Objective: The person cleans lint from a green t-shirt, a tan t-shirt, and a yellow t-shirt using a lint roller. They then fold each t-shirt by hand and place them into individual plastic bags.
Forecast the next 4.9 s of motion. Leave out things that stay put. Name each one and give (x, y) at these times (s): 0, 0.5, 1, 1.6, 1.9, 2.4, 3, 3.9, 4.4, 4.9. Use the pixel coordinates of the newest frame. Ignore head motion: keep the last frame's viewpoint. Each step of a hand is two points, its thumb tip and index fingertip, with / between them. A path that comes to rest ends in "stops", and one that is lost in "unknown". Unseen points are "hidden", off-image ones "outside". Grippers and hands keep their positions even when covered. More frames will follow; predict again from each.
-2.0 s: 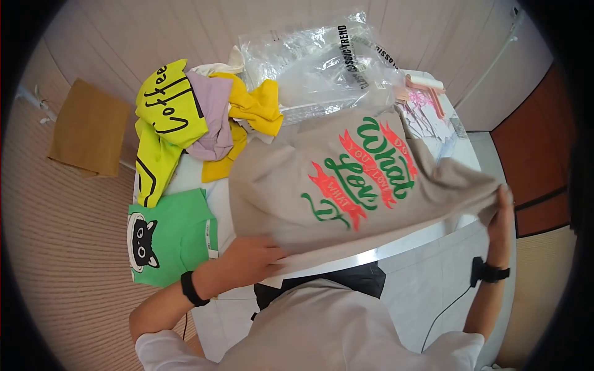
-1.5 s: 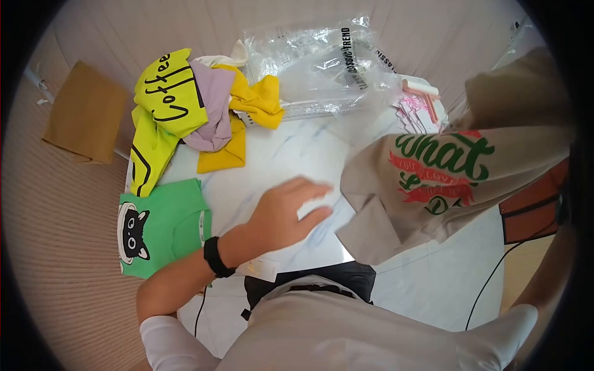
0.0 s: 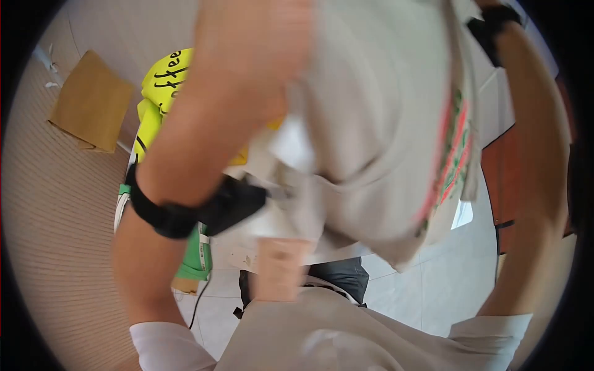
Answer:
tan printed t-shirt: hidden (291, 179) (296, 179) (292, 124) (291, 129) (292, 130) (288, 133) (299, 146) (291, 139) (296, 133)
white paper clothing tag: (241, 258) (241, 258) (241, 258) (241, 258) (241, 258) (241, 258) (241, 258) (157, 233) stops

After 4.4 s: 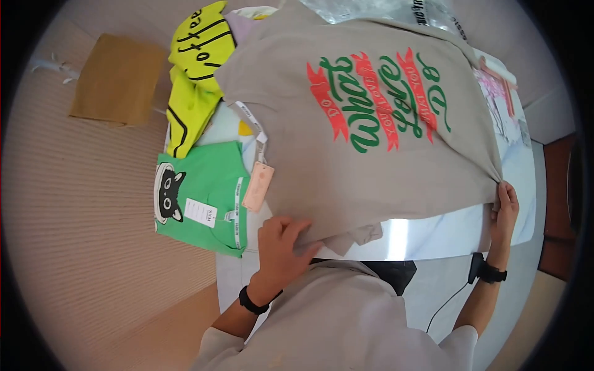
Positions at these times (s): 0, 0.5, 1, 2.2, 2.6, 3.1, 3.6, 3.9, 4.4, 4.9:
tan printed t-shirt: (362, 121) (369, 118) (370, 112) (358, 114) (361, 116) (372, 125) (369, 115) (369, 115) (359, 123) (349, 128)
pink lint roller: (499, 77) (499, 77) (499, 77) (499, 77) (499, 77) (499, 77) (499, 77) (498, 69) (496, 35) (300, 175)
left hand: (315, 244)/(303, 220) (288, 212)/(275, 201) (319, 240)/(316, 227) (279, 191)/(268, 179) (261, 153)/(256, 129) (310, 221)/(302, 158) (303, 228)/(290, 185) (298, 234)/(288, 204) (298, 243)/(291, 229) (294, 249)/(290, 243)
right hand: (504, 184)/(500, 185) (501, 181)/(498, 181) (500, 183)/(496, 183) (476, 201)/(479, 182) (465, 214)/(472, 187) (492, 204)/(493, 194) (509, 86)/(514, 97) (505, 77)/(510, 91) (520, 69)/(517, 59) (354, 177)/(333, 157)

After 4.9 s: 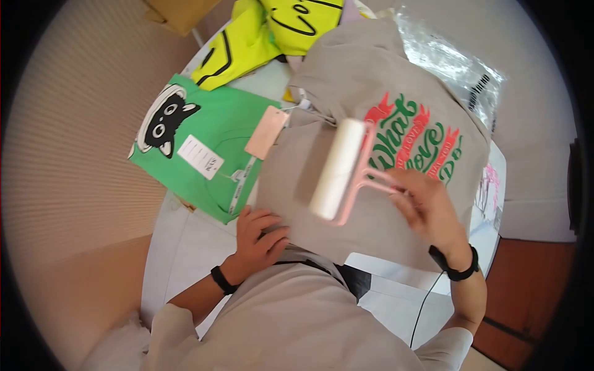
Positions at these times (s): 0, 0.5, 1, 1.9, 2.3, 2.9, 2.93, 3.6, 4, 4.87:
tan printed t-shirt: (381, 153) (373, 146) (373, 156) (389, 151) (385, 151) (379, 133) (378, 130) (382, 145) stops
pink lint roller: (348, 173) (329, 156) (308, 144) (318, 193) (370, 208) (402, 187) (391, 192) (323, 218) (301, 205) (365, 218)
left hand: (284, 239)/(285, 233) (280, 239)/(283, 235) (282, 240)/(284, 238) (279, 213)/(281, 198) (311, 190)/(320, 153) (327, 157)/(325, 109) (327, 157)/(325, 109) (327, 146)/(326, 105) (323, 153)/(327, 104) (286, 169)/(329, 107)
right hand: (396, 196)/(390, 172) (367, 171)/(358, 152) (352, 153)/(337, 134) (364, 207)/(353, 187) (406, 232)/(404, 214) (434, 215)/(436, 195) (426, 218)/(427, 198) (358, 243)/(358, 224) (332, 232)/(334, 214) (401, 248)/(401, 230)

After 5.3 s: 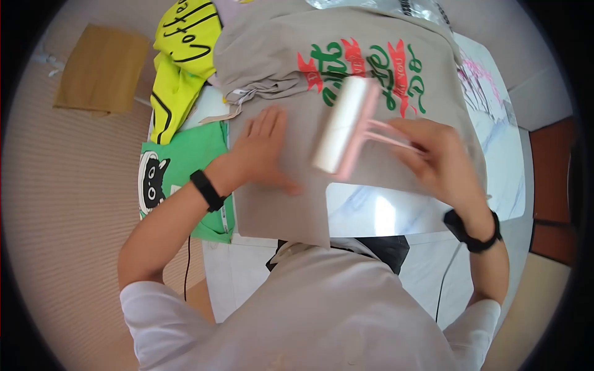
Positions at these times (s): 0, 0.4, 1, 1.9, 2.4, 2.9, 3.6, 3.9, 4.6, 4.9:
tan printed t-shirt: (339, 83) (341, 100) (342, 106) (339, 90) (342, 98) (349, 107) (353, 110) (355, 112) (361, 111) (359, 125)
pink lint roller: (351, 128) (313, 143) (406, 147) (340, 142) (371, 156) (456, 166) (430, 172) (483, 179) (520, 210) (501, 259)
left hand: (292, 190)/(281, 110) (284, 200)/(262, 123) (289, 204)/(264, 127) (313, 230)/(260, 182) (329, 217)/(296, 148) (329, 222)/(298, 159) (336, 235)/(297, 174) (334, 235)/(296, 173) (344, 214)/(341, 205) (326, 230)/(326, 225)
right hand: (401, 148)/(390, 126) (355, 151)/(342, 135) (446, 144)/(445, 131) (358, 108)/(362, 126) (414, 119)/(415, 143) (504, 152)/(500, 171) (482, 147)/(480, 166) (525, 163)/(520, 182) (492, 188)/(496, 190) (487, 216)/(488, 215)

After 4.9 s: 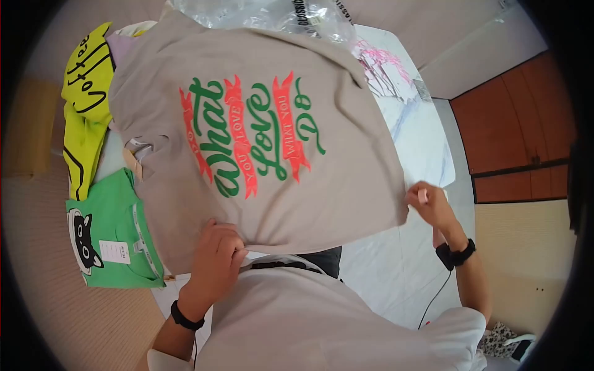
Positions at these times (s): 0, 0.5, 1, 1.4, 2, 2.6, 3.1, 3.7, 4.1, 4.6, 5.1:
tan printed t-shirt: (251, 144) (253, 144) (253, 140) (251, 139) (255, 141) (259, 144) (254, 143) (217, 142) (222, 142) (194, 153) (188, 147)
pink lint roller: (438, 232) (433, 192) (415, 143) (259, 201) (384, 151) (411, 166) (378, 160) (250, 155) (301, 135) (225, 141) (172, 183)
left hand: (242, 254)/(239, 251) (256, 267)/(253, 241) (238, 255)/(211, 208) (239, 261)/(181, 205) (243, 260)/(192, 196) (241, 245)/(220, 164) (254, 254)/(224, 183) (255, 259)/(196, 201) (250, 251)/(197, 204) (224, 250)/(188, 223) (217, 248)/(172, 231)
right hand: (410, 197)/(412, 194) (397, 149)/(401, 151) (404, 72)/(399, 72) (263, 165)/(258, 161) (439, 122)/(432, 116) (449, 137)/(447, 131) (430, 113)/(412, 114) (291, 100)/(287, 105) (342, 103)/(347, 110) (264, 126)/(277, 105) (207, 169)/(198, 150)

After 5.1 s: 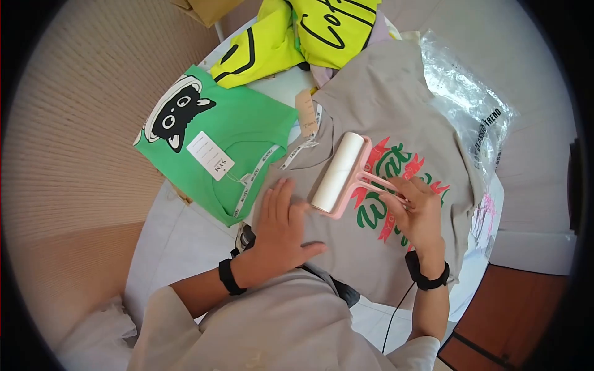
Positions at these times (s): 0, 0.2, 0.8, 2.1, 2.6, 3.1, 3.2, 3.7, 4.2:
tan printed t-shirt: (381, 167) (376, 173) (387, 182) (399, 193) (399, 199) (399, 204) stops
pink lint roller: (346, 176) (384, 197) (420, 215) (425, 242) (441, 273) (435, 267) (439, 264) (456, 270) (455, 287)
left hand: (320, 246)/(306, 204) (320, 250)/(307, 192) (327, 251)/(350, 188) (359, 250)/(392, 188) (352, 258)/(391, 196) (355, 275)/(395, 218) (353, 276)/(393, 218) unknown
right hand: (385, 197)/(392, 181) (415, 222)/(422, 209) (446, 240)/(453, 230) (449, 264)/(452, 248) (454, 292)/(456, 290) (445, 286)/(458, 289) (451, 281)/(462, 283) (463, 287)/(473, 293) (463, 299)/(470, 306)

